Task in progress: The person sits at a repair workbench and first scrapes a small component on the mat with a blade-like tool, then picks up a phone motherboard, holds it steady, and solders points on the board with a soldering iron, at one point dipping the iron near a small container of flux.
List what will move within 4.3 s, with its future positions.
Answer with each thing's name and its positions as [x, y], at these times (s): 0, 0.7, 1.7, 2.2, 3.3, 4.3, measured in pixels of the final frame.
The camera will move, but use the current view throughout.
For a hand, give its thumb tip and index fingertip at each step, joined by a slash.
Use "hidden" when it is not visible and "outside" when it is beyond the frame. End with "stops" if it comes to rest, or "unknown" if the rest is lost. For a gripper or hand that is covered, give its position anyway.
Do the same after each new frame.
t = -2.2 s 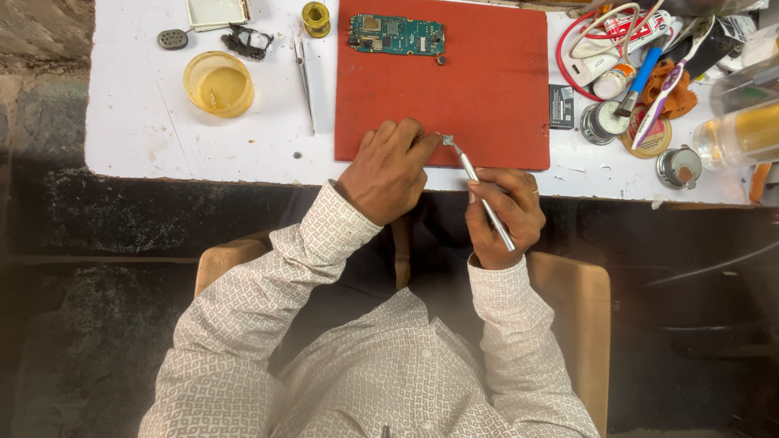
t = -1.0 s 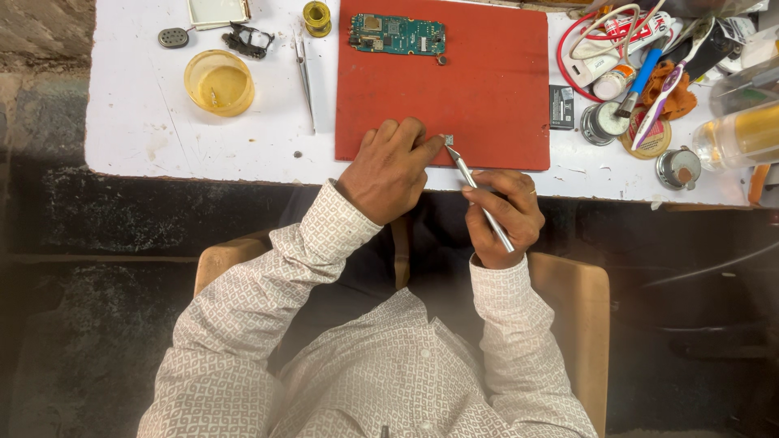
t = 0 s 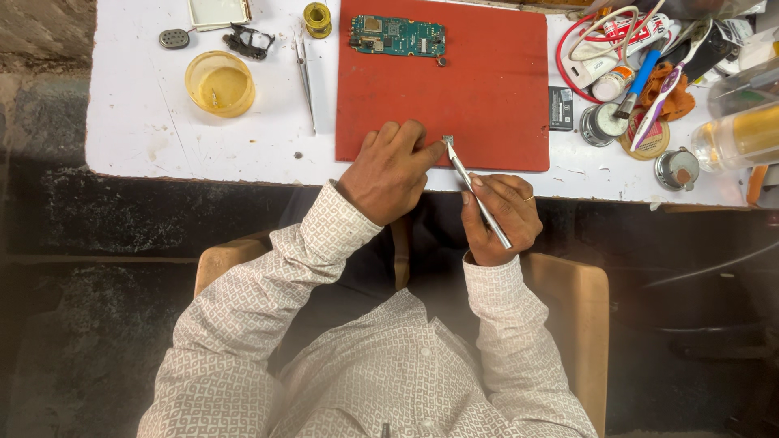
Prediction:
silver craft knife: [476, 193] [573, 129] [555, 61] [578, 62] [578, 62] [566, 77]
right hand: [466, 188]/[473, 180] [569, 138]/[571, 110] [544, 86]/[551, 75] [619, 174]/[630, 165] [500, 184]/[508, 173] [559, 106]/[569, 82]

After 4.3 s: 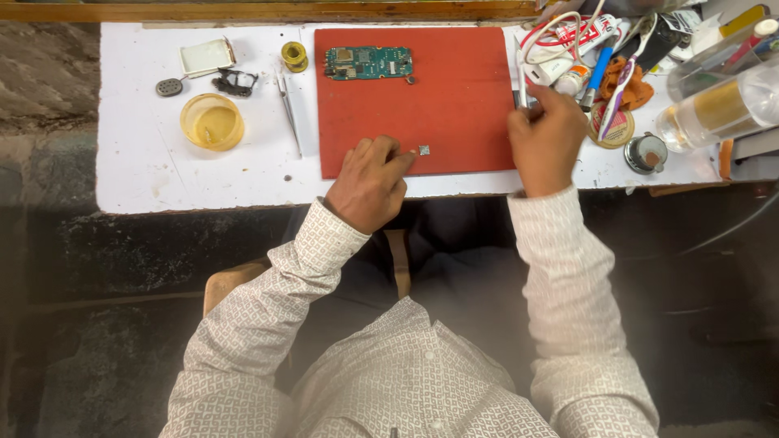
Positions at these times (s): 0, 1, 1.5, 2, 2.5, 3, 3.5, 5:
silver craft knife: [522, 83] [540, 244] [526, 246] [496, 217] [264, 145] [236, 123] [268, 106] [276, 106]
green phone motherboard: [369, 63] [370, 59] [377, 63] [174, 89] [93, 89] [173, 72] [169, 73] [175, 71]
left hand: [396, 174]/[410, 158] [365, 77]/[348, 40] [367, 69]/[363, 44] [165, 108]/[136, 79] [84, 85]/[58, 70] [164, 70]/[141, 53] [161, 71]/[135, 55] [167, 66]/[138, 46]
right hand: [523, 110]/[530, 87] [538, 276]/[549, 260] [534, 273]/[538, 253] [539, 223]/[522, 223] [265, 145]/[261, 128] [230, 124]/[223, 112] [279, 97]/[271, 97] [284, 98]/[274, 99]

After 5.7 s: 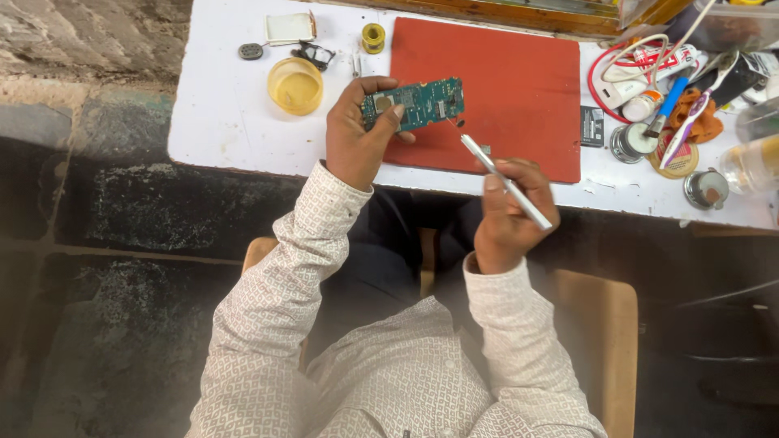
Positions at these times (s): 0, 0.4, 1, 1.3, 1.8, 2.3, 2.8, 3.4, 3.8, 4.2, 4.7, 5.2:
silver craft knife: [500, 178] [445, 161] [438, 159] [442, 158] [452, 156] [451, 156] [450, 156] [439, 157] [444, 156] stops
right hand: [490, 176]/[502, 165] [436, 160]/[442, 151] [431, 162]/[435, 155] [435, 161]/[439, 153] [444, 161]/[457, 148] [443, 160]/[457, 147] [443, 160]/[456, 149] [432, 161]/[439, 154] [438, 162]/[443, 155] stops

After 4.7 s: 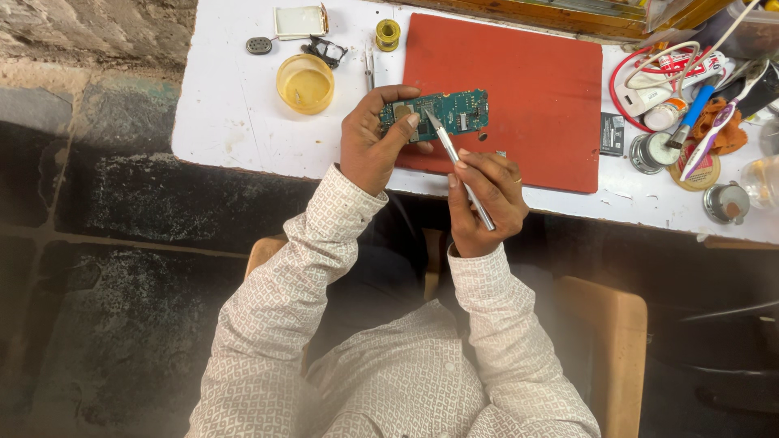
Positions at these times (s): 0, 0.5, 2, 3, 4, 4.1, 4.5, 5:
silver craft knife: [459, 168] [461, 166] [457, 168] [473, 173] [341, 72] [336, 71] [319, 72] [404, 37]
green phone motherboard: [435, 114] [434, 115] [434, 113] [402, 76] [286, 30] stops
left hand: [415, 117]/[417, 92] [415, 116]/[415, 93] [415, 116]/[416, 91] [378, 89]/[373, 64] [270, 41]/[249, 15] [269, 42]/[250, 15] [274, 36]/[248, 9] [271, 34]/[246, 5]
right hand: [451, 171]/[457, 165] [454, 168]/[460, 161] [450, 170]/[457, 162] [465, 170]/[472, 161] [333, 77]/[331, 65] [329, 76]/[326, 64] [318, 74]/[313, 67] [409, 29]/[415, 26]

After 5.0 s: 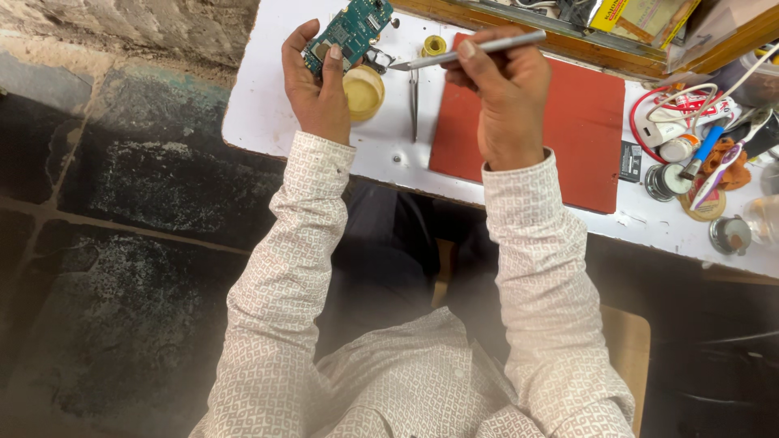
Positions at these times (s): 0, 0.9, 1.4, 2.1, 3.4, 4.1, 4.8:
silver craft knife: [463, 54] [521, 135] [489, 162] [478, 157] [473, 161] [479, 161] [479, 167]
green phone motherboard: [348, 35] [414, 64] [455, 105] stops
left hand: [336, 38]/[316, 9] [393, 76]/[388, 54] [434, 110]/[433, 90] [437, 110]/[434, 90] stops
right hand: [469, 47]/[473, 44] [524, 143]/[532, 131] [483, 168]/[491, 157] [476, 165]/[477, 158] [470, 169]/[472, 163] [477, 170]/[478, 164] [477, 176]/[476, 170]

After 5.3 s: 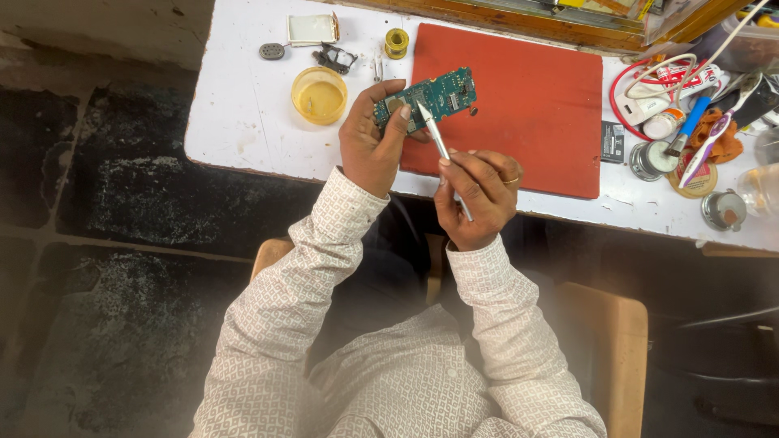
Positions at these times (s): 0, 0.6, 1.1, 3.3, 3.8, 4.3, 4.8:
silver craft knife: [444, 158] [444, 161] [583, 119] [568, 116] stops
green phone motherboard: [425, 100] [426, 100] [423, 102] [456, 118] stops
corded soldering iron: hidden hidden hidden hidden [536, 196] [578, 147] [591, 169]
left hand: [407, 108]/[404, 85] [408, 108]/[406, 83] [403, 107]/[400, 84] [440, 120]/[439, 99] [441, 122]/[444, 96] stops
right hand: [444, 168]/[442, 161] [443, 171]/[441, 164] [575, 136]/[582, 114] outside [525, 185]/[539, 171] [559, 128]/[569, 122] [598, 158]/[596, 153]

